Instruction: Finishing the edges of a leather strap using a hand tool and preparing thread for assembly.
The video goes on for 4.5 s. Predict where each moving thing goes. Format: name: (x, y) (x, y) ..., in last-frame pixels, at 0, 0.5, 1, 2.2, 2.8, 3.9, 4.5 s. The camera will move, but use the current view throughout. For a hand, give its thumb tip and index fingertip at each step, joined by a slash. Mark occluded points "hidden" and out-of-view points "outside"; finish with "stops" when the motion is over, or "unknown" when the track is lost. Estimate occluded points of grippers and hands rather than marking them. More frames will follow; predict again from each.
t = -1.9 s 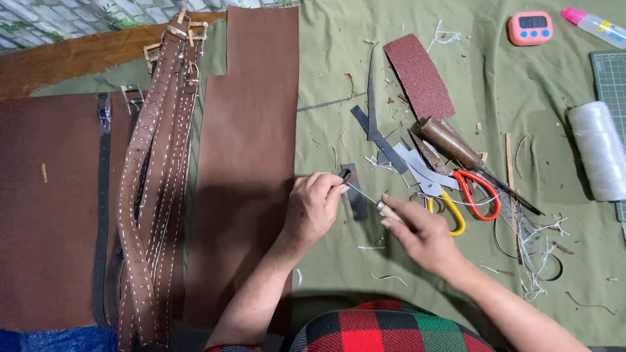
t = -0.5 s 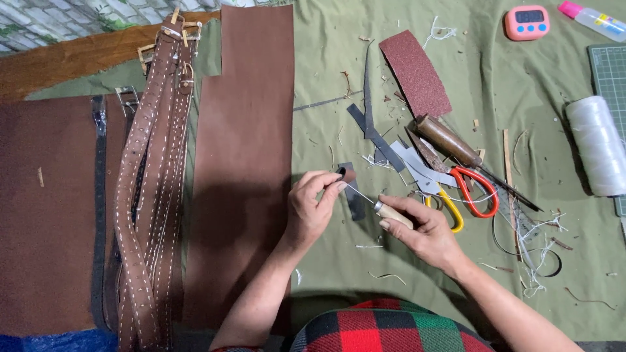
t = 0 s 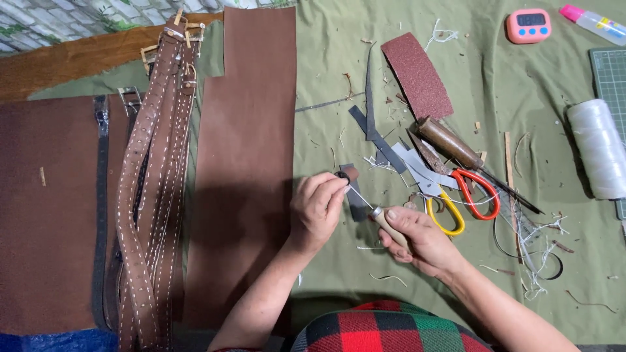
left hand: (344, 186)/(346, 181) (341, 190)/(346, 186) (339, 189)/(343, 184) (340, 182)/(335, 174) (341, 183)/(341, 177) (343, 186)/(341, 172) (341, 189)/(346, 179)
right hand: (390, 214)/(376, 220) (383, 223)/(383, 206) (376, 223)/(374, 210) (377, 205)/(376, 217) (369, 219)/(372, 201) (384, 211)/(372, 219) (386, 224)/(377, 219)

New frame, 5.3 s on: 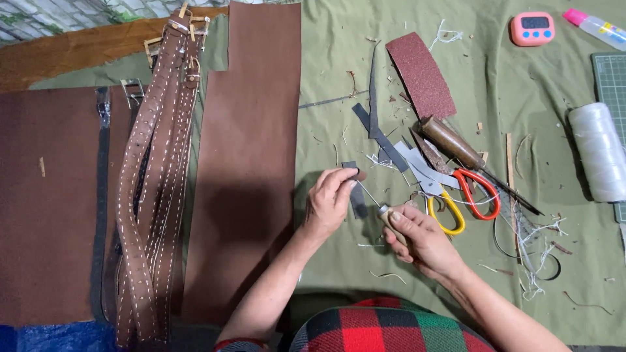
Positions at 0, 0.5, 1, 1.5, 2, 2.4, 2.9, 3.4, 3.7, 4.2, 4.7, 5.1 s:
awl with pale wooden handle: (385, 212) (375, 218) (384, 215) (384, 209) (381, 215) (384, 211) (379, 209) (383, 211) (386, 205) (378, 243) (386, 219) (386, 219)
small brown leather loop: (358, 175) (357, 175) (361, 176) (355, 175) (356, 174) (358, 173) (356, 169) (359, 170) (358, 169) (307, 149) (374, 189) (380, 201)
left hand: (350, 180)/(354, 171) (348, 183)/(354, 175) (352, 183)/(357, 176) (347, 182)/(352, 174) (347, 181)/(355, 172) (348, 179)/(356, 171) (348, 178)/(356, 169) (351, 178)/(359, 169) (349, 178)/(356, 169) (299, 157)/(299, 149) (362, 196)/(364, 185) (370, 204)/(376, 197)
right hand: (394, 212)/(385, 219) (377, 214)/(367, 236) (381, 227)/(379, 223) (382, 223)/(383, 200) (388, 212)/(381, 221) (395, 210)/(377, 215) (380, 215)/(375, 213) (386, 215)/(377, 223) (377, 219)/(390, 196) (384, 250)/(379, 268) (386, 206)/(384, 197) (385, 201)/(388, 203)

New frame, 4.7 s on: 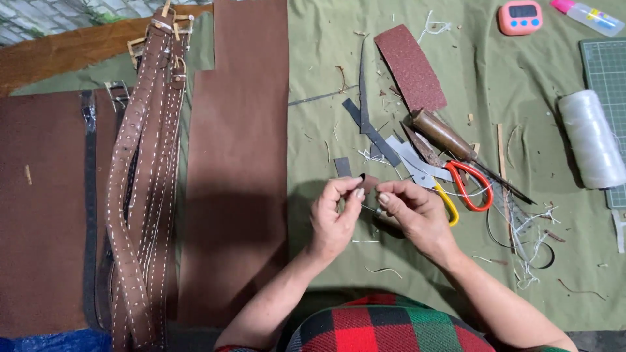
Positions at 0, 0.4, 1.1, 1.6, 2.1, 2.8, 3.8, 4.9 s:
awl with pale wooden handle: (381, 213) (381, 213) hidden hidden hidden hidden (395, 217) (378, 208)
small brown leather loop: (368, 183) (373, 194) (370, 205) (372, 202) (371, 197) (373, 192) (339, 173) (346, 172)
left hand: (356, 190)/(357, 179) (364, 198)/(369, 190) (360, 203)/(365, 201) (363, 200)/(371, 198) (369, 203)/(372, 191) (365, 201)/(368, 189) (335, 180)/(336, 170) (343, 178)/(343, 170)
right hand: (380, 199)/(377, 190) (379, 194)/(382, 196) (369, 205)/(374, 204) (372, 204)/(378, 202) (383, 204)/(382, 200) (377, 203)/(377, 200) (398, 229)/(394, 210) (378, 222)/(375, 200)

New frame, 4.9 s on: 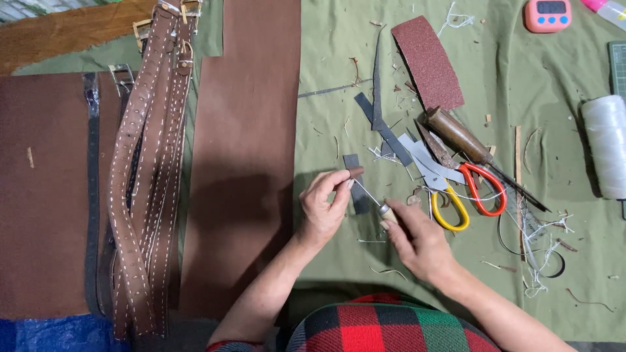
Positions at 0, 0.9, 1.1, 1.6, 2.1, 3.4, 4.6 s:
awl with pale wooden handle: (385, 210) (381, 208) (374, 207) (376, 207) (377, 207) (364, 209) (372, 203)
small brown leather loop: (355, 172) (353, 176) (350, 175) (348, 172) (349, 176) (345, 180) (344, 172)
left hand: (352, 178)/(352, 170) (342, 180)/(350, 176) (339, 180)/(345, 174) (340, 178)/(342, 171) (343, 179)/(345, 174) (338, 184)/(341, 177) (341, 179)/(341, 170)
right hand: (385, 224)/(384, 202) (379, 221)/(379, 199) (370, 218)/(367, 201) (377, 219)/(380, 193) (383, 206)/(375, 206) (360, 222)/(364, 206) (370, 218)/(378, 199)

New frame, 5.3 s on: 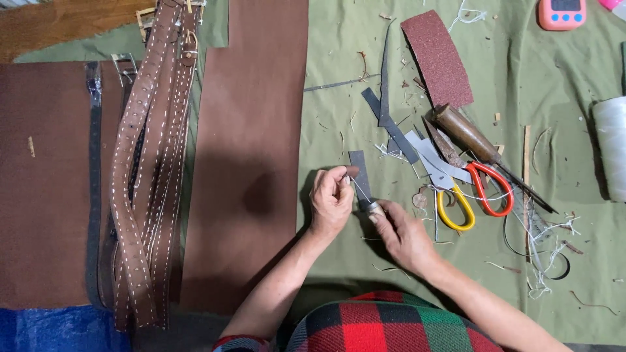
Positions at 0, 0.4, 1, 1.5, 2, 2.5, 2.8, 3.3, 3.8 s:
awl with pale wooden handle: (374, 207) (378, 201) (372, 198) (369, 198) (367, 196) (380, 148) (382, 143) (380, 150) (380, 150)
small brown leather loop: (351, 171) (351, 170) (347, 168) (347, 167) (345, 167) (358, 118) (368, 110) stops
left hand: (344, 179)/(350, 171) (344, 178)/(347, 169) (339, 175)/(344, 167) (337, 176)/(343, 167) (336, 175)/(340, 166) (352, 127)/(354, 117) (358, 119)/(363, 111) (354, 122)/(359, 118) (355, 123)/(356, 118)
right hand: (370, 218)/(371, 204) (381, 211)/(380, 193) (378, 193)/(377, 200) (375, 194)/(374, 200) (374, 193)/(373, 198) (382, 159)/(384, 141) (384, 147)/(380, 151) (373, 159)/(383, 140) (372, 158)/(380, 139)

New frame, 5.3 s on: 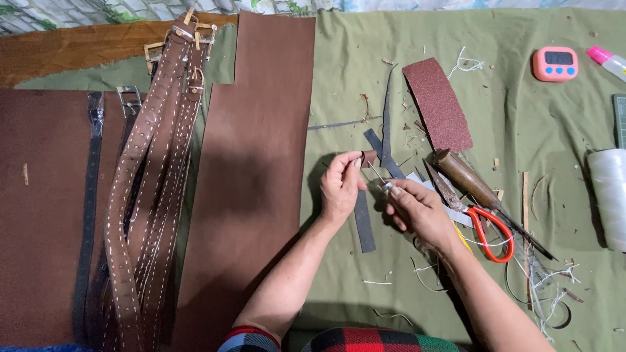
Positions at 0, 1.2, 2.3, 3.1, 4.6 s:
awl with pale wooden handle: (388, 187) (387, 189) (385, 194) (381, 194) (383, 203)
right hand: (394, 189)/(383, 184) (382, 198)/(385, 181) (393, 191)/(383, 197) (377, 202)/(380, 185) (391, 202)/(373, 206)

